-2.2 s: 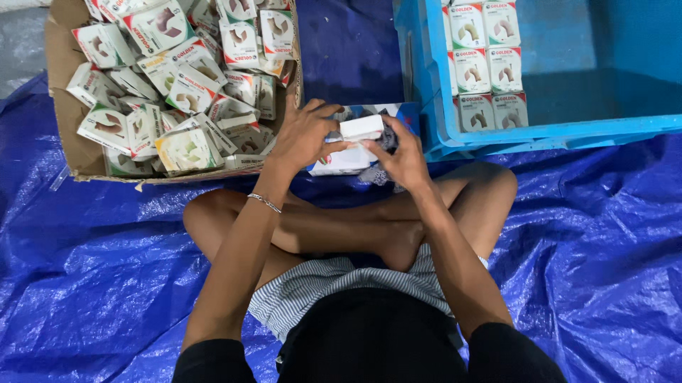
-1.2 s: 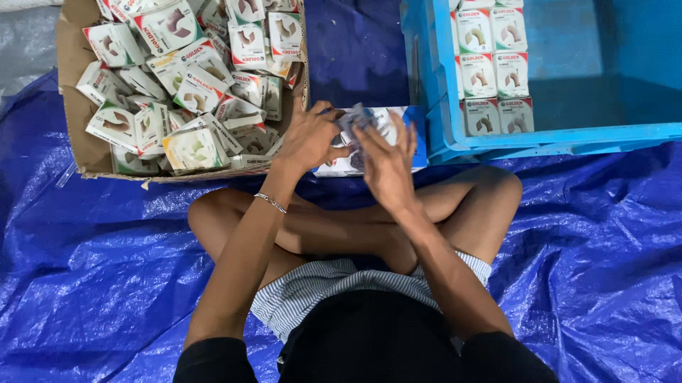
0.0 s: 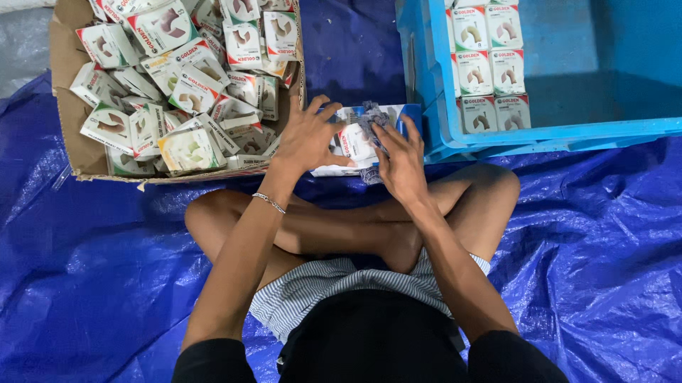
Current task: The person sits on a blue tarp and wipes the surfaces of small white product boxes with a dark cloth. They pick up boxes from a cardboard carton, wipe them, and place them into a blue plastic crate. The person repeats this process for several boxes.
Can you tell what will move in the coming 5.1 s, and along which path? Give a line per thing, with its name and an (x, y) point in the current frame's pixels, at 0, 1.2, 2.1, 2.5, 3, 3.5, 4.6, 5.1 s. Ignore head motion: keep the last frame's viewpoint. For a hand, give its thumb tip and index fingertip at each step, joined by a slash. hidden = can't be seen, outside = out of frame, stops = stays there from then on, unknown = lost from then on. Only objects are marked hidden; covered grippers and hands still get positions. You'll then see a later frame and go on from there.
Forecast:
dark grey cloth: (375, 133) (380, 127) (358, 136) (378, 120) (386, 124) (371, 141) (377, 141) (380, 150)
left hand: (352, 163)/(343, 130) (350, 162)/(337, 133) (344, 164)/(336, 133) (350, 163)/(339, 131) (351, 163)/(339, 130) (348, 163)/(338, 131) (349, 162)/(341, 126) (339, 130)/(342, 115)
right hand: (378, 145)/(375, 126) (370, 146)/(372, 127) (344, 161)/(342, 148) (364, 137)/(364, 125) (371, 144)/(372, 132) (361, 169)/(360, 156) (370, 115)/(365, 107) (386, 141)/(380, 154)

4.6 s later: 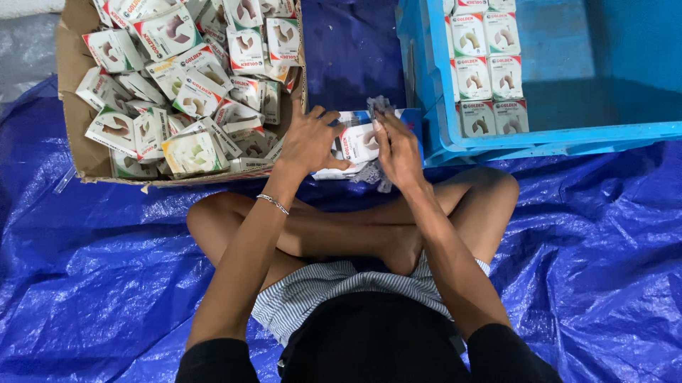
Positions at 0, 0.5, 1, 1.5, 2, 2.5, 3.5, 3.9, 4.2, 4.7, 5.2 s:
small white Golden product box: (360, 143) (358, 141) (355, 143) (355, 145) (356, 145) (362, 132) (352, 146) (356, 136) (354, 137) (353, 140) (346, 141)
dark grey cloth: (378, 144) (381, 153) (375, 154) (379, 160) (374, 140) (387, 154) (380, 146) (385, 158) (384, 165) (377, 152) (375, 159)
left hand: (350, 165)/(343, 130) (341, 134)/(344, 119) (351, 170)/(346, 123) (352, 170)/(346, 123) (347, 170)/(349, 125) (338, 141)/(346, 132) (346, 161)/(346, 126) (330, 135)/(346, 113) (357, 170)/(344, 116) (348, 170)/(346, 120) (349, 170)/(340, 119)
right hand: (371, 119)/(366, 111) (387, 144)/(382, 157) (375, 132)/(369, 142) (383, 161)/(378, 173) (378, 119)/(368, 132) (398, 130)/(395, 151) (384, 123)/(384, 147) (400, 137)/(401, 164) (399, 153)/(401, 183) (381, 126)/(379, 152) (372, 166)/(367, 173)

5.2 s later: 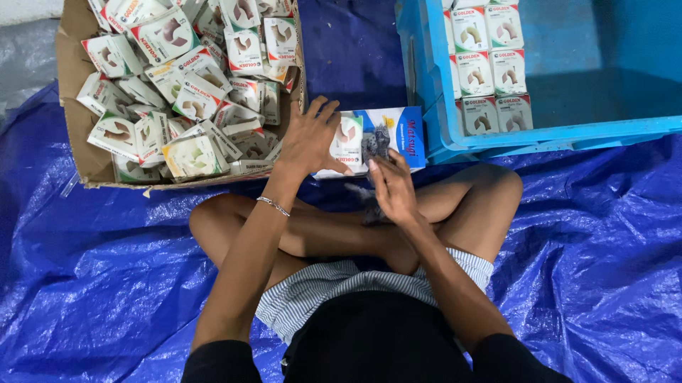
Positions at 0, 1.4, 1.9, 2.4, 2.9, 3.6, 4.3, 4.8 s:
small white Golden product box: (345, 140) (350, 138) (347, 142) (348, 145) (355, 124) (501, 11) outside outside
dark grey cloth: (375, 157) (383, 118) (393, 123) stops
left hand: (348, 169)/(339, 117) (362, 162)/(330, 124) (367, 166)/(316, 130) (342, 171)/(328, 120) (347, 163)/(337, 103) (474, 58)/outside (493, 16)/outside (483, 37)/outside
right hand: (371, 165)/(366, 172) (382, 132)/(391, 116) (382, 129)/(386, 120) (356, 153)/(368, 130) (366, 163)/(361, 94) (504, 53)/outside outside (503, 4)/outside

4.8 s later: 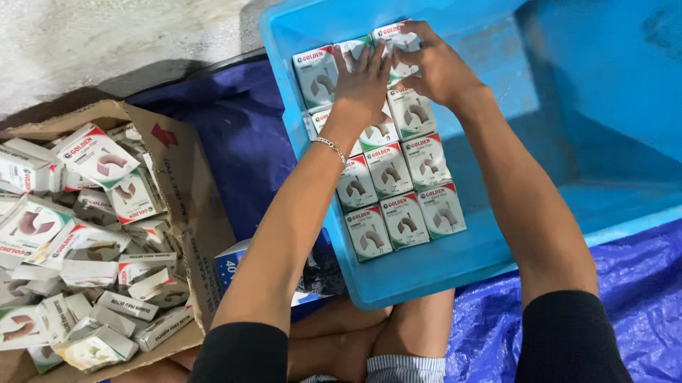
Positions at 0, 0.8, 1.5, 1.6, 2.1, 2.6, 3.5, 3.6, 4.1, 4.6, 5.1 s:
small white Golden product box: hidden hidden hidden hidden hidden hidden hidden hidden hidden (169, 269) (175, 335)
left hand: (387, 120)/(390, 54) (357, 147)/(350, 129) (201, 279)/(184, 258) (175, 291)/(160, 275) (194, 290)/(195, 280) (210, 272)/(216, 259) (226, 256)/(225, 256) (222, 251)/(219, 260) (208, 266)/(213, 264) (170, 282)/(161, 297) (170, 375)/(168, 339)
right hand: (399, 86)/(400, 65) (359, 149)/(360, 138) (176, 292)/(191, 288) (154, 305)/(157, 297) (215, 283)/(216, 267) (221, 270)/(231, 256) (217, 235)/(221, 231) (212, 238)/(217, 232) (206, 275)/(206, 258) (194, 284)/(180, 258) (186, 348)/(163, 320)

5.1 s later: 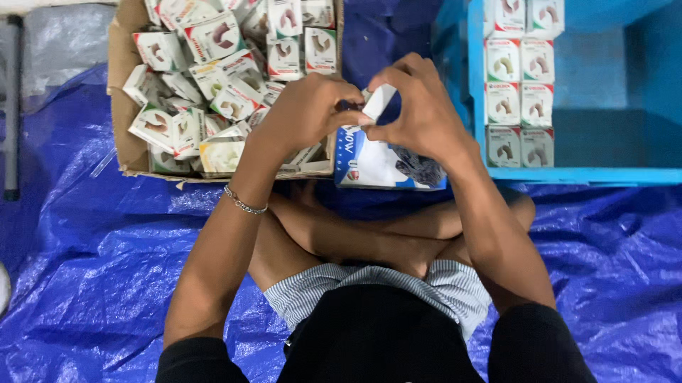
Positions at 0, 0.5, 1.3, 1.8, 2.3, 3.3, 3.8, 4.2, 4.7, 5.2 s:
dark grey cloth: (419, 166) (419, 166) (412, 149) (374, 152) (381, 146) (398, 156) (393, 164) (383, 173) (380, 158) (385, 144)
small white Golden product box: (376, 103) (375, 148) (375, 155) (369, 162) (372, 162) (379, 160) stops
left hand: (374, 122)/(359, 112) (363, 175)/(368, 148) (363, 183)/(367, 135) (366, 183)/(361, 136) (367, 182)/(363, 137) (371, 187)/(366, 139) stops
right hand: (366, 128)/(370, 89) (371, 177)/(385, 160) (405, 150)/(409, 138) (366, 156)/(368, 147) (376, 150)/(375, 142) (389, 159)/(387, 154) (382, 172)/(386, 170) (371, 176)/(374, 174) (368, 160)/(368, 156) (376, 154)/(378, 152)

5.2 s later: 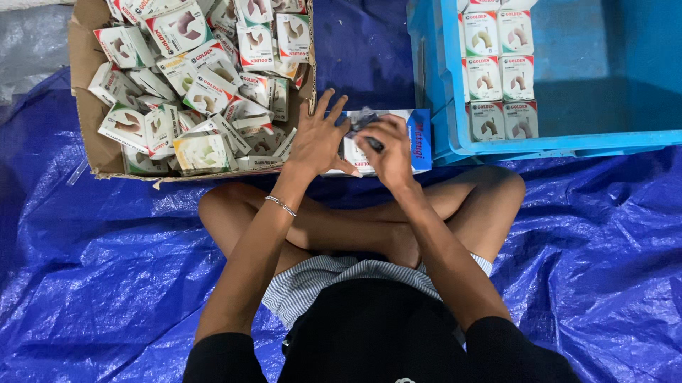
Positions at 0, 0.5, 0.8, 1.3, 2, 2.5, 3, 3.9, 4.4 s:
dark grey cloth: (364, 128) (377, 128) (369, 155) (365, 147) (369, 154) (364, 142) (369, 136) (383, 144) (382, 153)
right hand: (356, 138)/(357, 136) (366, 132)/(370, 131) (354, 165)/(362, 165) (350, 158)/(355, 157) (357, 168)/(365, 166) (351, 155)/(353, 154) (352, 143)/(353, 143) (373, 154)/(379, 153) (367, 164)/(375, 164)

